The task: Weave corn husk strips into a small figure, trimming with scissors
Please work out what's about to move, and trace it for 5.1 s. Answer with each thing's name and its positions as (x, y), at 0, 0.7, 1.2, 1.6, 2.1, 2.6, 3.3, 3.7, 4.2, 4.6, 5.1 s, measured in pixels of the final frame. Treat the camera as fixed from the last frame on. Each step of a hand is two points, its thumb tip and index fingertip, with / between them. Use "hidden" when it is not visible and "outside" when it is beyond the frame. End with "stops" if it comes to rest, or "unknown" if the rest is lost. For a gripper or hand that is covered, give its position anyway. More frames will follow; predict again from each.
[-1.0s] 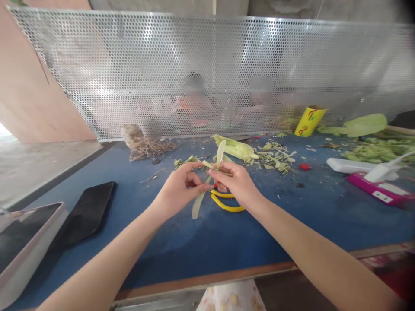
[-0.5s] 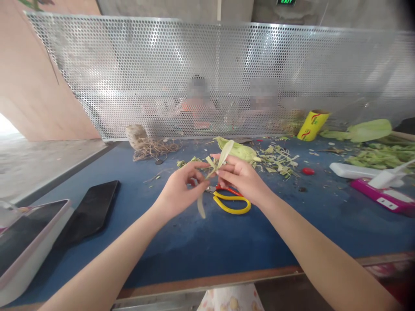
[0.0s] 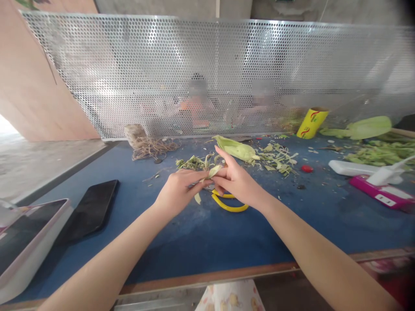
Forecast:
small knotted corn husk figure: (209, 175) (203, 179) (203, 175) (210, 171) (215, 168) (209, 181) (204, 183) (203, 186) (209, 170) (212, 170) (212, 168)
left hand: (210, 183)/(213, 178) (211, 183)/(213, 186) (205, 168)/(211, 170) (205, 171)/(199, 155) (208, 174)/(201, 160) (202, 176)/(201, 183) (207, 178)/(202, 185) (207, 178)/(203, 182) (206, 170)/(202, 183) (211, 179)/(200, 190) (207, 174)/(208, 167)
right hand: (213, 179)/(215, 148) (222, 181)/(205, 166) (212, 179)/(204, 162) (206, 179)/(204, 177) (212, 171)/(214, 173) (205, 183)/(209, 188) (201, 188)/(207, 198) (199, 194)/(207, 207) (210, 171)/(201, 165) (215, 166)/(216, 179) (217, 163)/(209, 163)

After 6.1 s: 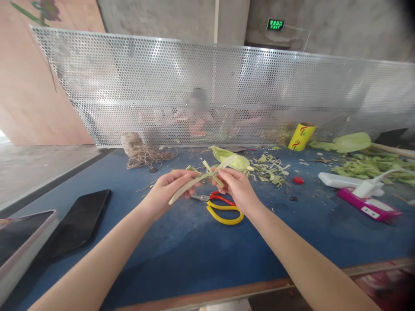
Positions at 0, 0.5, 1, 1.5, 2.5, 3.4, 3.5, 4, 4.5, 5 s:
small knotted corn husk figure: (209, 174) (204, 177) (204, 180) (201, 188) (193, 193) (193, 198) (193, 199) (197, 189) stops
long green corn husk strip: hidden hidden hidden hidden hidden (226, 172) (226, 173) (221, 158) (198, 166) (207, 171)
left hand: (194, 177)/(199, 177) (198, 184)/(198, 178) (198, 185)/(200, 182) (202, 187)/(200, 193) (203, 192)/(196, 184) (187, 193)/(194, 184) (187, 192)/(194, 182) (188, 181)/(188, 176) (186, 171)/(179, 159) (194, 176)/(196, 188)
right hand: (219, 171)/(210, 171) (211, 179)/(213, 192) (209, 181)/(206, 185) (208, 183)/(211, 188) (210, 181)/(212, 188) (236, 183)/(235, 181) (239, 186)/(236, 185) (241, 170)/(236, 169) (226, 175)/(220, 177) (234, 172)/(232, 174)

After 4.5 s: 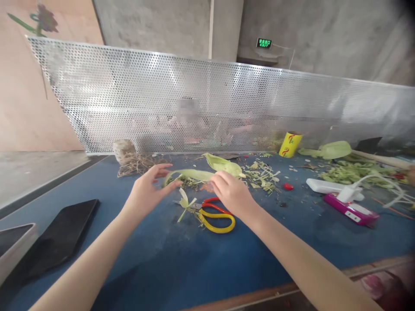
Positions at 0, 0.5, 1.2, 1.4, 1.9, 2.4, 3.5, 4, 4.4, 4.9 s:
long green corn husk strip: (191, 175) (200, 179) (196, 209) (184, 212) (172, 228) (195, 240) (204, 253) (221, 247) (216, 256) (219, 258)
left hand: (179, 179)/(172, 167) (186, 184)/(188, 196) (199, 214)/(198, 226) (201, 204)/(200, 221) (193, 207)/(199, 217) (200, 208)/(195, 218) (197, 211)/(204, 210) (203, 213)/(204, 211) (203, 211)/(203, 208) (206, 218)/(201, 209)
right hand: (218, 183)/(212, 185) (226, 180)/(224, 182) (211, 190)/(215, 184) (209, 189)/(210, 184) (206, 189)/(204, 191) (198, 202)/(197, 205) (203, 209)/(202, 209) (205, 212)/(204, 216) (204, 213)/(201, 213) (207, 218)/(198, 218)

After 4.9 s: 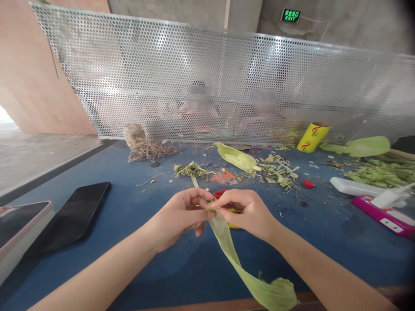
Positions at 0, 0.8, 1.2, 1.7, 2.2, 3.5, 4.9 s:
long green corn husk strip: (235, 259) (234, 255) (233, 244) (226, 257) (216, 255) (224, 253) (227, 232)
left hand: (221, 213)/(214, 202) (217, 213)/(212, 189) (217, 211)/(213, 191) (217, 212)/(214, 193) (215, 211)/(212, 192) (217, 214)/(216, 196) (218, 213)/(216, 193)
right hand: (220, 212)/(211, 212) (217, 215)/(211, 206) (218, 206)/(217, 208) (219, 210)/(219, 213) (217, 215)/(214, 207) (221, 216)/(212, 207) (224, 210)/(222, 207)

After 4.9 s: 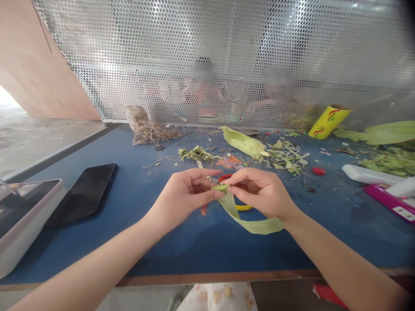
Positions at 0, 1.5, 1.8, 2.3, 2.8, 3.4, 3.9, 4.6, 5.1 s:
long green corn husk strip: (233, 213) (232, 207) (230, 206) (228, 206) (230, 202) (231, 202) (231, 213) (229, 220) (230, 206)
left hand: (225, 195)/(222, 175) (224, 196)/(221, 175) (225, 198)/(223, 175) (221, 196)/(219, 176) (224, 195)/(221, 176) (225, 195)/(223, 177) (227, 231)/(243, 204) (226, 229)/(234, 220) (230, 204)/(227, 194)
right hand: (230, 192)/(228, 189) (226, 193)/(223, 189) (229, 194)/(222, 188) (225, 195)/(223, 190) (229, 193)/(225, 191) (227, 193)/(225, 190) (229, 210)/(223, 206) (228, 221)/(225, 214) (228, 200)/(222, 195)

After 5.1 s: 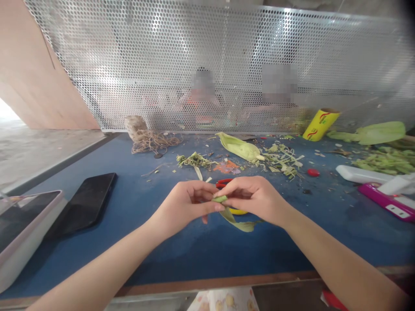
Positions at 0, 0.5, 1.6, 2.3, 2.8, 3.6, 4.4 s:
long green corn husk strip: (226, 210) (225, 214) (199, 169) (195, 166) (194, 164) (203, 181) (192, 161)
red and yellow scissors: (231, 199) (231, 199) (225, 195) (244, 164) (255, 169) (242, 181) (244, 189)
left hand: (225, 209)/(223, 199) (226, 209)/(222, 203) (197, 171)/(200, 167) (190, 164)/(191, 159) (188, 163)/(190, 156) (201, 175)/(205, 176) (189, 162)/(189, 158)
right hand: (224, 204)/(218, 200) (227, 203)/(216, 201) (230, 198)/(230, 193) (251, 170)/(250, 159) (251, 173)/(253, 156) (240, 190)/(240, 174) (247, 192)/(250, 186)

